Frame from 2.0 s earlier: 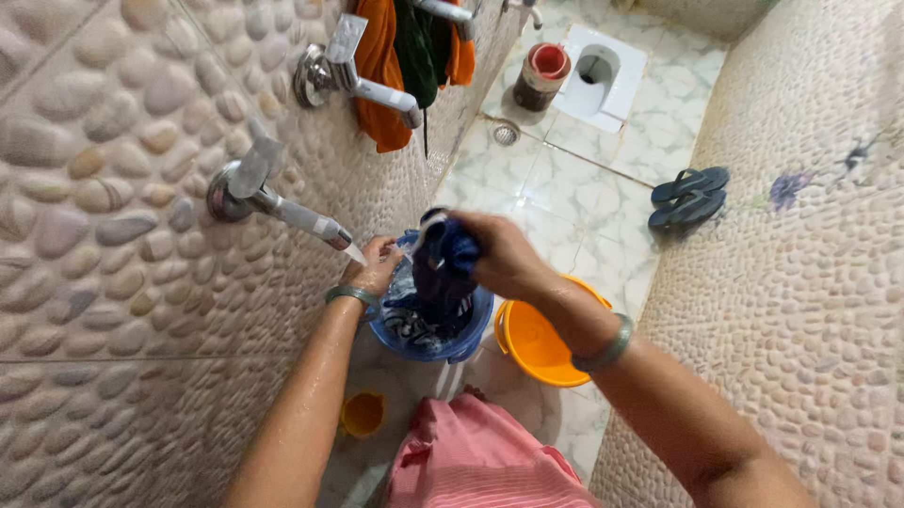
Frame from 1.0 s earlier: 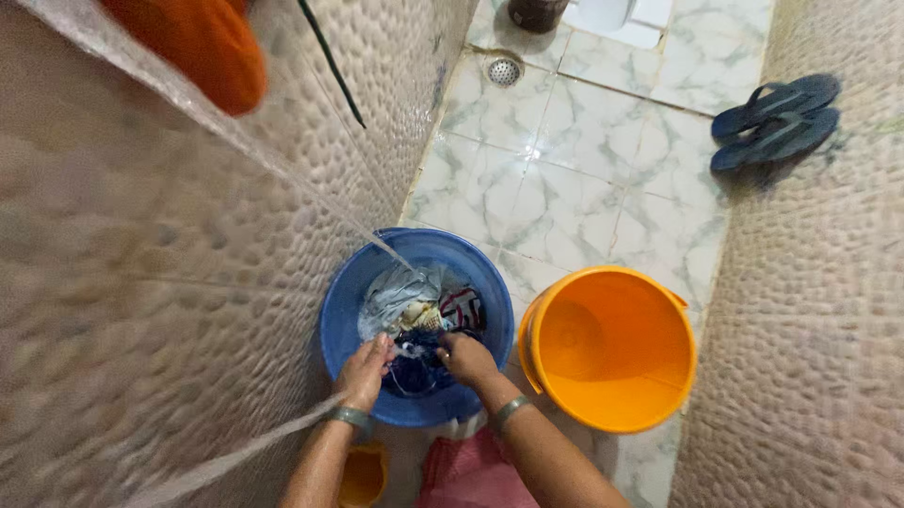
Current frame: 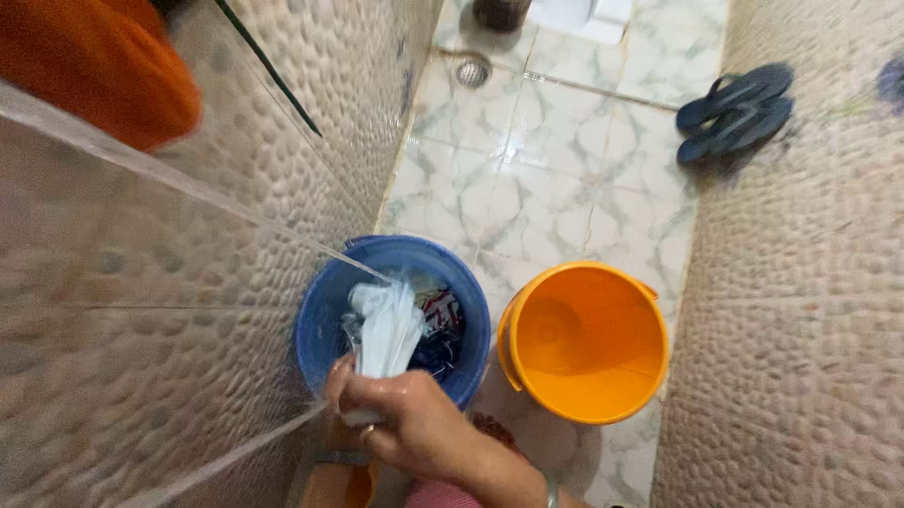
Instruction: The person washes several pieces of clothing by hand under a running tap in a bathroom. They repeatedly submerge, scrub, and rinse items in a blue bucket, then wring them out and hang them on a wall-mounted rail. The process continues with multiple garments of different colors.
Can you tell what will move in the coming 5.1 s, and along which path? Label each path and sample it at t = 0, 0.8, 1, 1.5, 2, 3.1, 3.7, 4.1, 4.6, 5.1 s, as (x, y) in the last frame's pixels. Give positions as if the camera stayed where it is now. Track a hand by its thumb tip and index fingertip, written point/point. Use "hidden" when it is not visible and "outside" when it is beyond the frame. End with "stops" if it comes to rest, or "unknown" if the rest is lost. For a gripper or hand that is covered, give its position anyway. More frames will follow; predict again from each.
pale blue-grey garment: (384, 339) (353, 479) outside outside (284, 474) (317, 427) (259, 452) outside (297, 488) (318, 476)
left hand: (372, 368)/(374, 351) (267, 447)/(293, 435) (240, 449)/(249, 451) (150, 460)/(143, 419) (206, 412)/(225, 391) (227, 397)/(230, 363) outside outside (148, 447)/(167, 427) (309, 389)/(303, 364)
right hand: (369, 430)/(348, 405) (475, 378)/(491, 344) (424, 436)/(429, 392) (201, 479)/(191, 441) (246, 403)/(234, 376) (405, 338)/(403, 292) (285, 436)/(268, 435) (263, 432)/(253, 430) (360, 438)/(354, 438) (349, 504)/(330, 410)

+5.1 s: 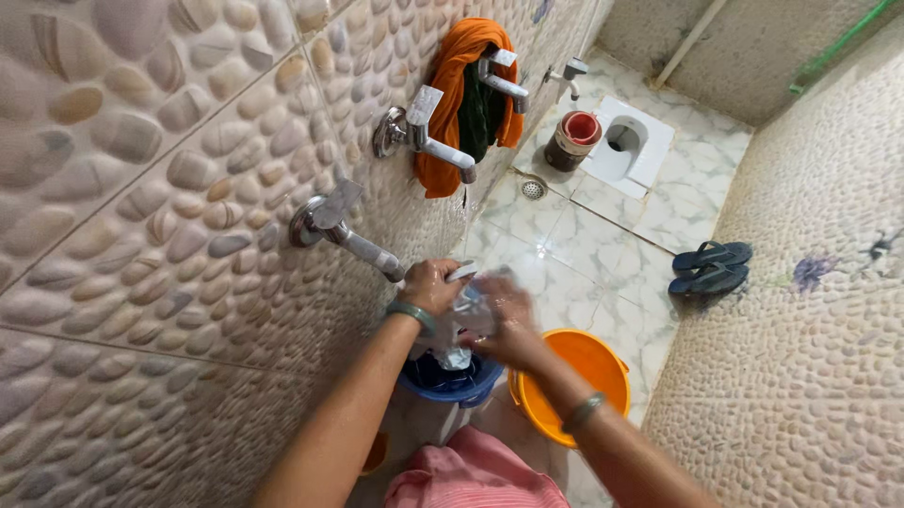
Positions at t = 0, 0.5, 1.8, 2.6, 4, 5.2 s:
pale blue-grey garment: (463, 313) (435, 302) (470, 294) (439, 321) (454, 331) (425, 340)
left hand: (468, 276)/(462, 268) (427, 316)/(415, 306) (426, 275)/(423, 269) (467, 339)/(452, 319) (394, 283)/(386, 283) (416, 339)/(403, 316)
right hand: (469, 333)/(480, 285) (429, 264)/(440, 259) (535, 241)/(540, 239) (409, 338)/(402, 331) (545, 315)/(535, 323) (441, 295)/(434, 286)

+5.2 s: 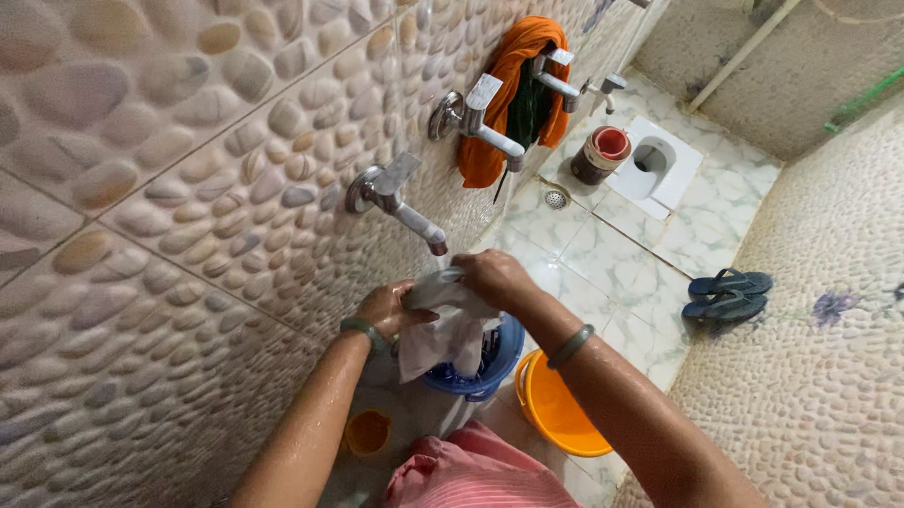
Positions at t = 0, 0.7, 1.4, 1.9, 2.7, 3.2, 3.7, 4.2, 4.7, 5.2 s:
pale blue-grey garment: (445, 319) (478, 291) (477, 283) (470, 265) (491, 299) (483, 304) (475, 320) (446, 319) (446, 327) (468, 300)
left hand: (436, 316)/(425, 294) (443, 269)/(436, 268) (446, 253)/(440, 251) (426, 258)/(426, 258) (559, 347)/(540, 342) (550, 339)/(535, 348) (430, 270)/(424, 267) (455, 299)/(448, 296) (446, 289)/(446, 291) (445, 277)/(450, 268)
right hand: (466, 277)/(459, 267) (530, 257)/(528, 251) (541, 221)/(542, 211) (504, 212)/(514, 207) (471, 303)/(461, 303) (457, 283)/(442, 284) (555, 323)/(537, 327) (463, 312)/(457, 294) (459, 309)/(454, 304) (464, 260)/(464, 250)

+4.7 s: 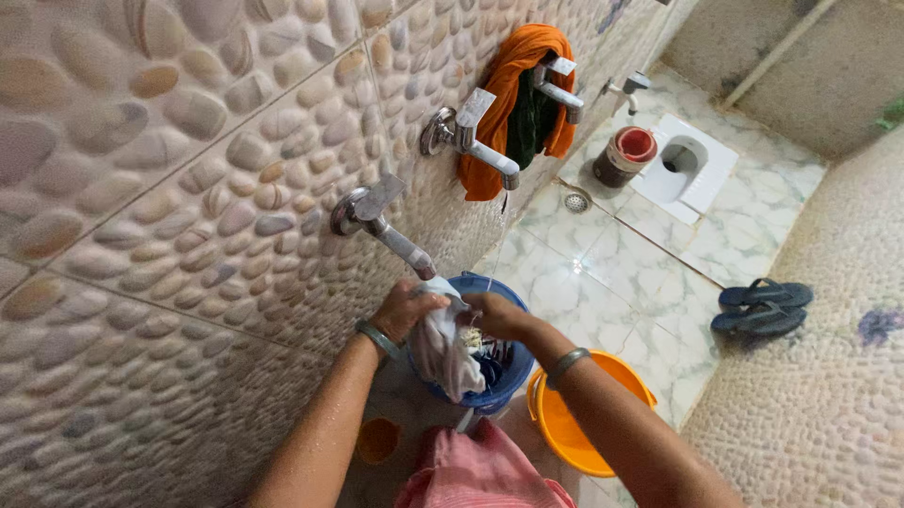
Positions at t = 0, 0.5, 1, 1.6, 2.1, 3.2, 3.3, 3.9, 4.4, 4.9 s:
pale blue-grey garment: (445, 339) (467, 312) (472, 299) (460, 313) (453, 334) (488, 262) (482, 269) (475, 260) (456, 292) (462, 296)
left hand: (444, 301)/(445, 303) (446, 287)/(452, 278) (468, 313)/(477, 289) (478, 376)/(491, 349) (437, 278)/(432, 271) (461, 278)/(447, 258) (451, 279)/(434, 258) (455, 277)/(439, 282) (457, 246)/(445, 248) (437, 315)/(430, 290)
right hand: (460, 321)/(455, 314) (462, 272)/(463, 262) (439, 301)/(421, 311) (437, 288)/(419, 290) (466, 319)/(447, 321) (505, 212)/(510, 203) (508, 215)/(517, 205) (518, 220)/(519, 213) (465, 273)/(473, 243) (483, 269)/(467, 252)

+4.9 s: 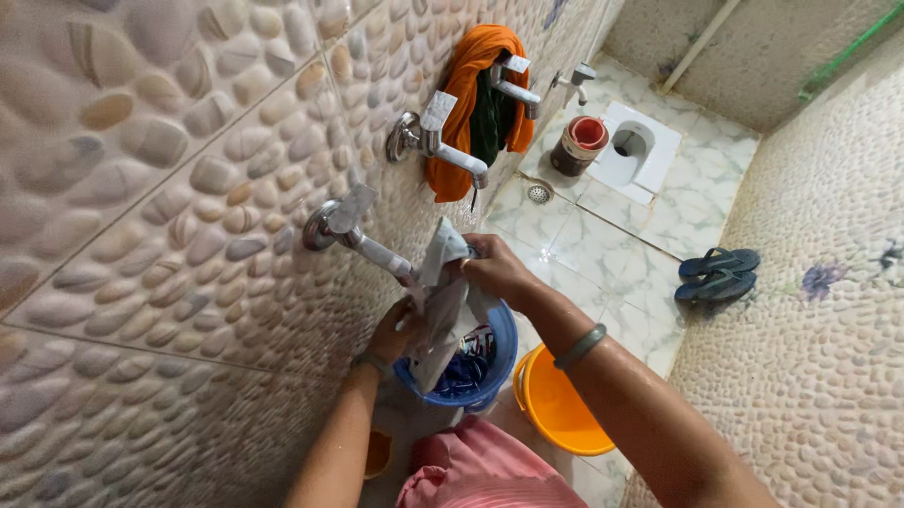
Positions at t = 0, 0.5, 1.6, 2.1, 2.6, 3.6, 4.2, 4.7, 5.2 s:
pale blue-grey garment: (445, 299) (471, 290) (445, 248) (449, 257) (495, 280) (452, 341) (460, 318) (504, 396) (491, 319)
left hand: (421, 320)/(412, 297) (404, 295)/(406, 292) (416, 281)/(414, 275) (460, 314)/(433, 261) (419, 253)/(445, 255) (435, 302)/(455, 279) (442, 322)/(445, 250) (503, 314)/(539, 319) (477, 336)/(470, 331)
right hand: (463, 270)/(446, 255) (525, 246)/(520, 246) (458, 230)/(450, 222) (462, 221)/(448, 217) (563, 267)/(552, 273) (434, 322)/(423, 322) (450, 325)/(457, 300) (491, 341)/(480, 340) (498, 304)/(494, 296)

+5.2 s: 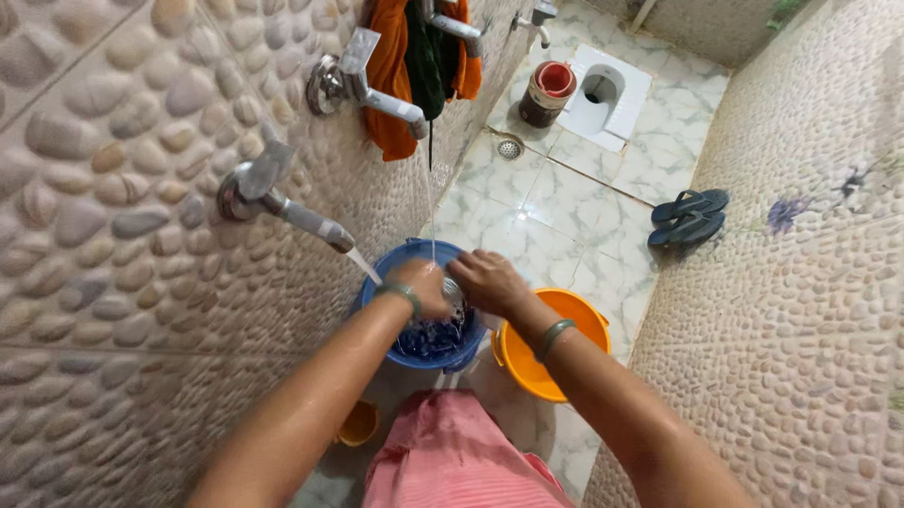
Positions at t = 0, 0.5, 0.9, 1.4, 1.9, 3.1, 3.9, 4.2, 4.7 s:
pale blue-grey garment: (452, 292) (490, 272) (548, 248) (498, 215) (549, 227) (476, 223) (540, 237) (559, 211) (565, 179)
left hand: (439, 310)/(433, 305) (476, 262)/(511, 268) (497, 287)/(468, 255) (512, 308)/(518, 288) (465, 292)/(468, 270) (517, 329)/(509, 279) (549, 211)/(532, 182) (576, 222)/(535, 191) (536, 238)/(528, 139)
right hand: (457, 275)/(452, 267) (462, 229)/(473, 226) (492, 254)/(501, 254) (486, 256)/(478, 246) (527, 213)/(525, 214) (487, 268)/(483, 256) (551, 251)/(548, 201) (593, 224)/(584, 198) (627, 132)/(643, 84)

